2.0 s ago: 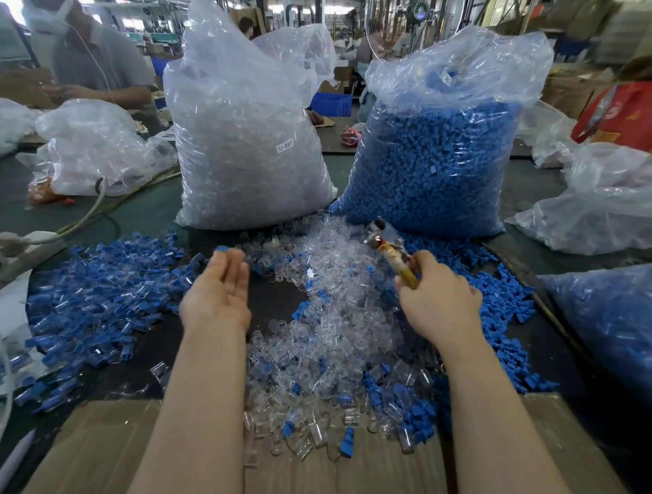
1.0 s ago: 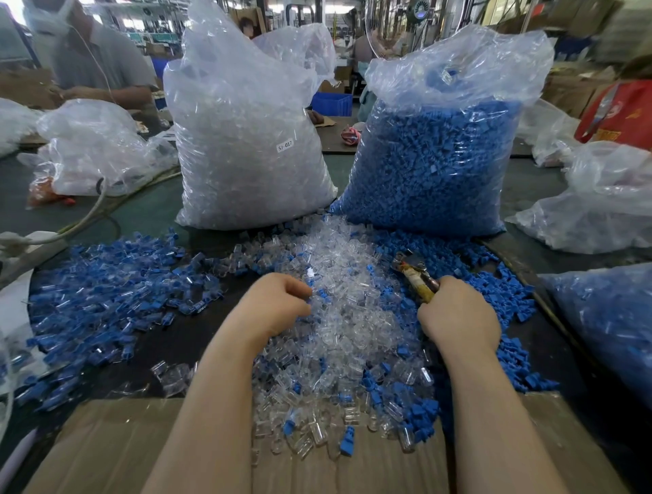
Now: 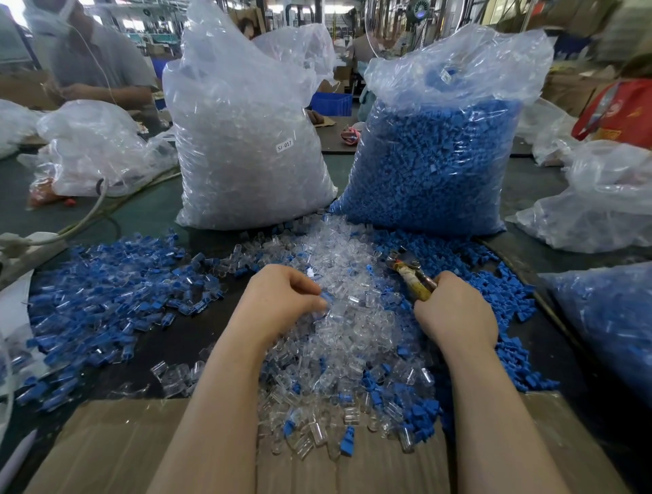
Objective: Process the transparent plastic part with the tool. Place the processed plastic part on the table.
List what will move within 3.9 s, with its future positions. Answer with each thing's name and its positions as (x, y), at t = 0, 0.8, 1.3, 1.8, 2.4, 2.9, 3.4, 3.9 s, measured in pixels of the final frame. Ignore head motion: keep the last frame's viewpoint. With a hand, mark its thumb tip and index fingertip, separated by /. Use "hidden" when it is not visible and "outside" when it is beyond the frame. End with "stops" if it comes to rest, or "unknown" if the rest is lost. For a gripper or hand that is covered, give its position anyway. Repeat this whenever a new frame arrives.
pliers with yellow taped handle: (412, 277) (429, 267) (424, 271) (396, 229) (377, 226) (391, 220) (381, 222) (374, 234)
clear plastic part with blue insert: (322, 295) (320, 267) (323, 271) (341, 257) (353, 263) (357, 252) (361, 247) (346, 248)
left hand: (329, 305)/(321, 296) (315, 272)/(320, 269) (322, 270)/(318, 269) (341, 257)/(342, 256) (350, 261)/(350, 264) (349, 256)/(348, 254) (358, 253)/(357, 251) (343, 248)/(341, 250)
right hand: (423, 299)/(436, 292) (439, 299)/(462, 289) (439, 305)/(447, 308) (383, 267)/(384, 266) (358, 260)/(357, 262) (364, 251)/(369, 252) (363, 249)/(370, 260) (363, 272)/(362, 266)

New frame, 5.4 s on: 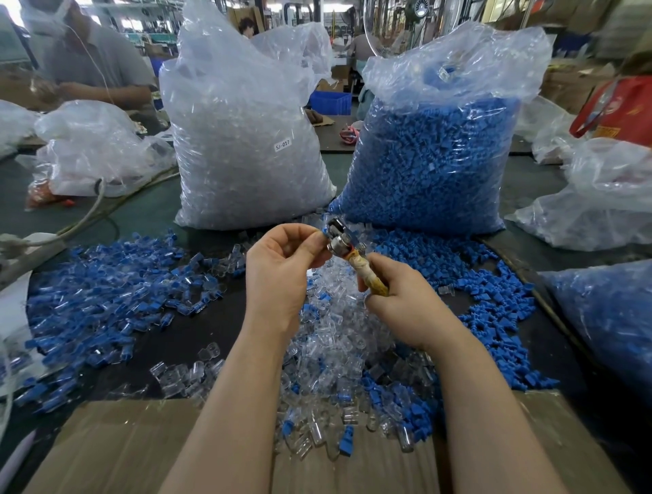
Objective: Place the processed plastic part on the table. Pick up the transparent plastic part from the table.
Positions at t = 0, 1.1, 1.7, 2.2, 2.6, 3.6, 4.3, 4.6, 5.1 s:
pliers with yellow taped handle: (354, 258) (417, 273) (414, 276) (413, 277) (415, 259) (365, 252) (378, 232) stops
clear plastic part with blue insert: hidden hidden hidden hidden (295, 292) (362, 269) (358, 260) (357, 258) (362, 255)
left hand: (319, 236)/(322, 234) (138, 269)/(168, 264) (278, 306)/(293, 294) (283, 315)/(286, 317) (291, 293)/(296, 293) (358, 272)/(361, 268) (351, 257)/(354, 259) (350, 262)/(350, 254) (353, 256)/(353, 255)
right hand: (370, 301)/(364, 290) (431, 298)/(441, 288) (427, 302)/(439, 299) (428, 303)/(437, 301) (410, 281)/(427, 285) (357, 276)/(372, 285) (364, 261)/(372, 273) (367, 256)/(376, 269) (368, 255)/(379, 266)

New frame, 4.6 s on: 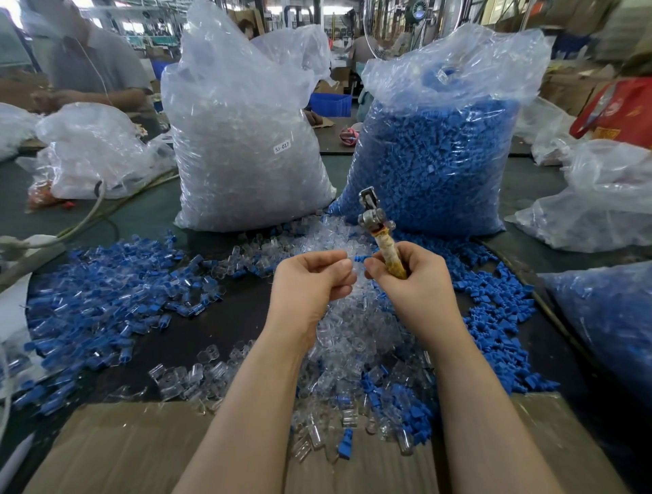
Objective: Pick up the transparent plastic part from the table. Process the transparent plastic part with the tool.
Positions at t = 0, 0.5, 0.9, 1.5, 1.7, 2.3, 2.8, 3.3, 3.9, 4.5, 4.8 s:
pliers with yellow taped handle: (382, 233) (380, 233) (375, 235) (378, 251) (369, 260) (363, 262) (361, 265) (404, 263) (414, 281) (414, 279) (416, 255)
clear plastic part with blue insert: (356, 261) (361, 258) (361, 257) (335, 242) (332, 239) (333, 238) (332, 239) hidden hidden hidden hidden
left hand: (349, 264)/(349, 257) (352, 259)/(352, 258) (355, 259)/(357, 255) (333, 246)/(333, 243) (328, 242)/(328, 238) (329, 243)/(330, 239) (328, 244)/(329, 239) (197, 268)/(199, 267) (223, 252)/(226, 253) (325, 305)/(327, 300) (329, 284)/(327, 286)
right hand: (366, 259)/(375, 271) (367, 257)/(378, 268) (365, 261)/(367, 265) (373, 279)/(371, 279) (366, 288)/(363, 282) (360, 294)/(359, 284) (371, 301)/(364, 297) (411, 281)/(416, 269) (425, 304)/(437, 293) (427, 302)/(435, 297) (409, 274)/(428, 277)

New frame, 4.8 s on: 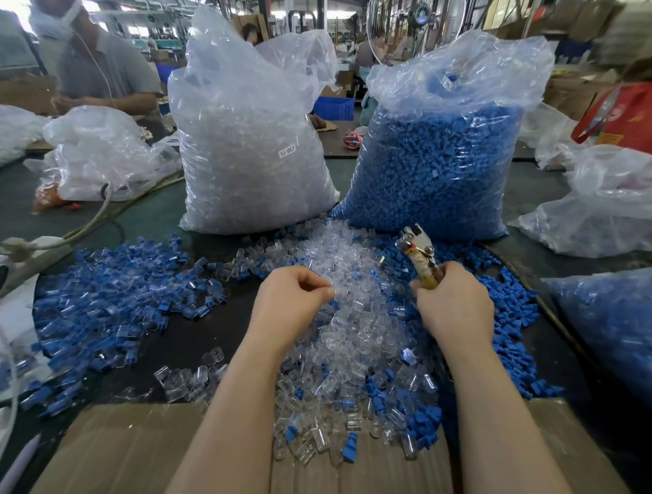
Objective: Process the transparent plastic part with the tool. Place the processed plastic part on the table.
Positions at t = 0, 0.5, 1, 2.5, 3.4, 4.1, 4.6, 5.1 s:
pliers with yellow taped handle: (421, 259) (398, 237) (395, 237) (373, 265) (381, 260) (428, 277) (419, 281) (416, 280)
clear plastic part with blue insert: (333, 290) (351, 267) (366, 259) (343, 244) (287, 236) hidden hidden hidden
left hand: (334, 287)/(332, 289) (351, 266)/(347, 264) (361, 264)/(360, 260) (337, 246)/(337, 244) (288, 246)/(288, 243) (149, 283)/(164, 272) (300, 302)/(305, 288) (323, 300)/(321, 288)
right hand: (414, 277)/(433, 280) (372, 266)/(377, 261) (372, 261)/(377, 261) (366, 293)/(363, 283) (384, 288)/(380, 282) (431, 305)/(445, 302) (428, 305)/(438, 302) (423, 299)/(434, 297)

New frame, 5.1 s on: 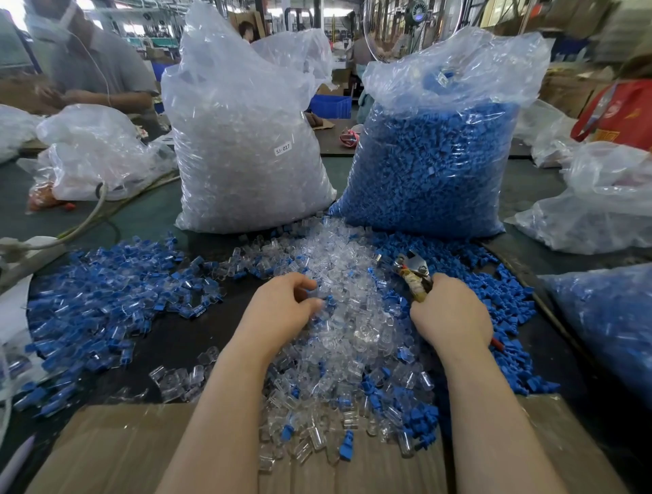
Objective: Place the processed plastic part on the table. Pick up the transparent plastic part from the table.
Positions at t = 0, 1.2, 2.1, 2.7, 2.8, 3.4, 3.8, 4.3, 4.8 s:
pliers with yellow taped handle: (413, 278) (409, 251) (376, 249) (456, 270) (458, 279) (416, 272) (411, 274) (400, 286) (401, 278)
clear plastic part with blue insert: hidden (336, 289) (358, 268) hidden hidden hidden hidden hidden hidden
left hand: (319, 299)/(317, 287) (340, 287)/(340, 283) (359, 268)/(353, 258) (328, 259)/(327, 252) (326, 260)/(323, 252) (333, 263)/(329, 255) stops
right hand: (420, 298)/(431, 295) (396, 271)/(395, 270) (360, 275)/(363, 271) (452, 301)/(482, 293) (456, 307)/(487, 301) (419, 295)/(425, 297) (413, 297)/(421, 302) (404, 301)/(411, 302) (408, 297)/(415, 299)

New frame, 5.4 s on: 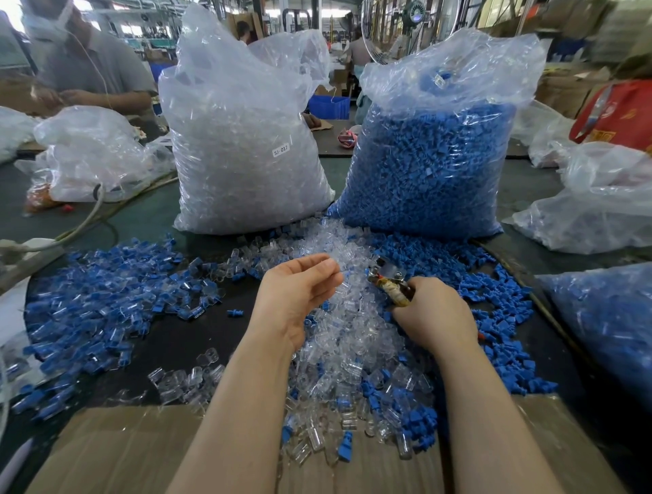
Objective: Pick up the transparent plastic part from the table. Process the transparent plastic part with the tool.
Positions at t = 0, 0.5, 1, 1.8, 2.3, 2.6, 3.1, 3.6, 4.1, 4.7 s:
pliers with yellow taped handle: (392, 287) (394, 283) (384, 244) (375, 239) (373, 240) (375, 244) (361, 263) (361, 265) (371, 261) (391, 262)
clear plastic part with blue insert: hidden hidden (351, 266) (358, 262) (358, 261) (345, 256) (331, 243) (334, 241) (249, 239) hidden
left hand: (337, 264)/(332, 259) (335, 265)/(331, 260) (347, 265)/(342, 259) (351, 263)/(355, 253) (356, 262)/(354, 256) (340, 259)/(339, 254) (326, 248)/(326, 242) (331, 247)/(331, 243) (251, 247)/(249, 245) (178, 267)/(185, 261)
right hand: (401, 305)/(405, 304) (402, 302)/(408, 301) (366, 272)/(366, 265) (356, 266)/(366, 256) (361, 268)/(362, 256) (358, 270)/(360, 266) (351, 291)/(353, 285) (366, 296)/(358, 292) (369, 285)/(369, 286) (392, 280)/(394, 284)

